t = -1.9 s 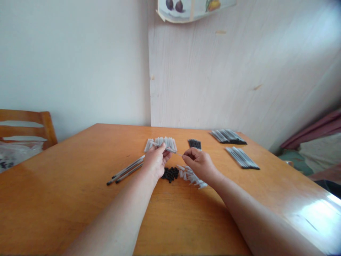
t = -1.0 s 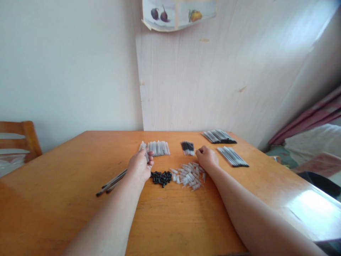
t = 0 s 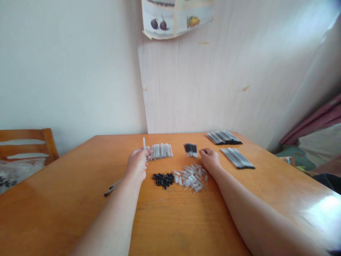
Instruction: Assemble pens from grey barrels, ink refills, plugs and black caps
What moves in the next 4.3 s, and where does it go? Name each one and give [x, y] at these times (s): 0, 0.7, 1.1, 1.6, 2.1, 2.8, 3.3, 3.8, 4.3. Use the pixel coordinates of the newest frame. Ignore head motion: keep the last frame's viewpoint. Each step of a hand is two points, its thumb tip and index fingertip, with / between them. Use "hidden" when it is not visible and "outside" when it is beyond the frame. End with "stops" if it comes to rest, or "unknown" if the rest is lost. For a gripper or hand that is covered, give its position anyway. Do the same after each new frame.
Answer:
translucent grey pen barrel: [144, 147] [147, 147] [148, 149] [144, 151] [141, 153] stops
translucent grey pen barrel: hidden hidden hidden hidden hidden [153, 171] [177, 162] [179, 161] [176, 164]
clear pen cap: hidden hidden hidden hidden hidden hidden [184, 159] [189, 156] [207, 143]
left hand: [149, 153]/[147, 149] [149, 153]/[147, 153] [149, 153]/[146, 153] [146, 148]/[144, 151] [142, 171]/[139, 173] [161, 158]/[161, 159] [182, 162]/[181, 164] [186, 162]/[185, 165] [183, 161]/[181, 166]
right hand: [201, 151]/[200, 154] [201, 151]/[199, 153] [200, 151]/[199, 154] [200, 151]/[199, 154] [201, 151]/[199, 154] [201, 150]/[201, 154] [185, 155]/[187, 164] [190, 149]/[190, 159] [206, 139]/[204, 146]

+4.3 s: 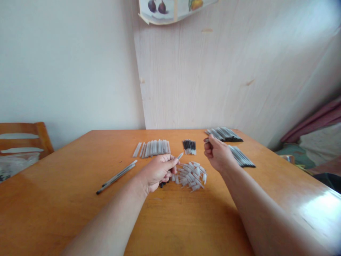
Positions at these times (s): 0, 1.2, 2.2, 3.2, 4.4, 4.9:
translucent grey pen barrel: [172, 164] [165, 159] [166, 155] [163, 152] [162, 153] [153, 150]
clear pen cap: [207, 140] [195, 158] hidden hidden hidden hidden
small black pen tip: hidden [167, 175] [175, 163] [175, 159] [174, 159] [170, 166]
left hand: [180, 159]/[178, 165] [167, 153]/[167, 153] [165, 150]/[163, 151] [169, 150]/[166, 152] [167, 149]/[166, 152] [157, 145]/[157, 148]
right hand: [206, 136]/[204, 144] [196, 160]/[197, 163] [177, 165]/[179, 172] [175, 161]/[178, 164] [176, 161]/[177, 165] [173, 168]/[172, 169]

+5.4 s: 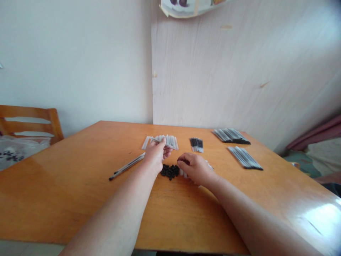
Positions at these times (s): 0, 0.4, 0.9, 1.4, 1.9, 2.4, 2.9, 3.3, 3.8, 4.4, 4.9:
translucent grey pen barrel: [163, 144] [166, 144] [141, 137] [147, 137] [149, 138] [149, 140] [147, 137] [146, 136] [146, 141] stops
thin black ink refill: hidden [171, 147] [181, 148] [205, 141] [202, 146] stops
left hand: [167, 138]/[166, 142] [173, 140]/[171, 144] [147, 131]/[148, 136] [152, 131]/[152, 138] [154, 132]/[154, 140] [152, 136]/[155, 140] [155, 141]/[154, 141] [154, 143]/[152, 141] [146, 145]/[145, 146] [148, 146]/[147, 145] [148, 145]/[148, 144]
right hand: [179, 162]/[178, 164] [183, 155]/[183, 159] [194, 154]/[195, 158] [210, 146]/[211, 150] [205, 150]/[206, 153] [207, 148]/[207, 154] [207, 150]/[205, 151] [206, 149]/[203, 151] [207, 149]/[207, 152] stops

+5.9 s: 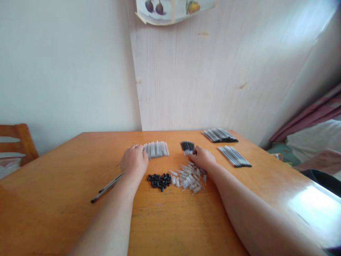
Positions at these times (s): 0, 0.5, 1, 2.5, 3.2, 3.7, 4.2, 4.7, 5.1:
thin black ink refill: [194, 148] [195, 149] [172, 146] [168, 151] [187, 140] [195, 149] [194, 149] hidden hidden
left hand: [144, 152]/[144, 151] [146, 151]/[146, 151] [157, 149]/[157, 145] [156, 146]/[157, 148] [154, 146]/[153, 148] [148, 145]/[148, 147] [147, 145]/[147, 147] [135, 146]/[136, 149] [133, 165]/[129, 167]
right hand: [191, 155]/[194, 155] [195, 152]/[196, 154] [184, 153]/[185, 155] [182, 155]/[180, 157] [193, 146]/[194, 149] [197, 151]/[198, 153] [194, 153]/[195, 155] [195, 150]/[196, 153] [195, 150]/[195, 153]

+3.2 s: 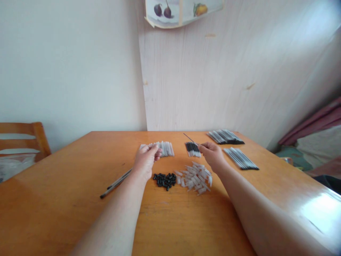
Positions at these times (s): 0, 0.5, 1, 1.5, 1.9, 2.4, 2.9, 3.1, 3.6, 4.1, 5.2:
translucent grey pen barrel: [121, 178] [121, 178] [121, 178] hidden hidden hidden hidden [127, 161] [171, 163] [173, 163] [165, 166]
thin black ink refill: [192, 141] [200, 150] [199, 149] hidden hidden hidden hidden hidden hidden hidden hidden
clear pen cap: hidden hidden hidden hidden hidden hidden hidden [134, 155] [179, 157] [183, 157] [202, 143]
left hand: [159, 145]/[159, 148] [154, 144]/[153, 147] [154, 144]/[153, 147] [141, 145]/[142, 148] [139, 164]/[136, 166] [140, 161]/[136, 163] [137, 163]/[133, 163] [134, 157]/[132, 157] [177, 160]/[177, 156] [181, 162]/[180, 163] [177, 159]/[175, 165]
right hand: [198, 147]/[199, 150] [202, 152]/[202, 154] [199, 154]/[200, 155] [200, 151]/[201, 154] [200, 151]/[200, 154] [201, 150]/[201, 154] [201, 150]/[201, 154] [201, 148]/[202, 151] [183, 153]/[184, 160] [184, 154]/[185, 158] [201, 143]/[199, 146]

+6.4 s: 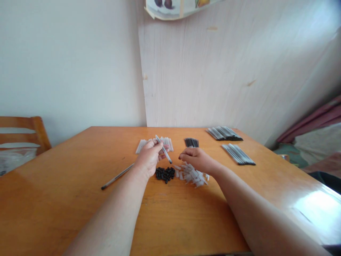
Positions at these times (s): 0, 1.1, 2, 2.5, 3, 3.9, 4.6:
translucent grey pen barrel: [164, 150] [162, 143] [162, 144] [162, 145] [159, 145] [152, 144] [137, 140]
thin black ink refill: hidden hidden hidden hidden hidden [157, 146] [174, 145]
small black pen tip: [170, 162] [174, 154] [174, 154] [174, 155] [175, 155] [169, 165] hidden
left hand: [165, 142]/[164, 143] [169, 144]/[166, 145] [169, 144]/[166, 146] [169, 144]/[165, 147] [167, 143]/[164, 147] [159, 140]/[159, 143] [145, 137]/[145, 141]
right hand: [181, 156]/[182, 162] [175, 155]/[177, 161] [174, 156]/[176, 160] [175, 156]/[177, 158] [176, 157]/[177, 158] [170, 165]/[169, 166] [186, 150]/[186, 154]

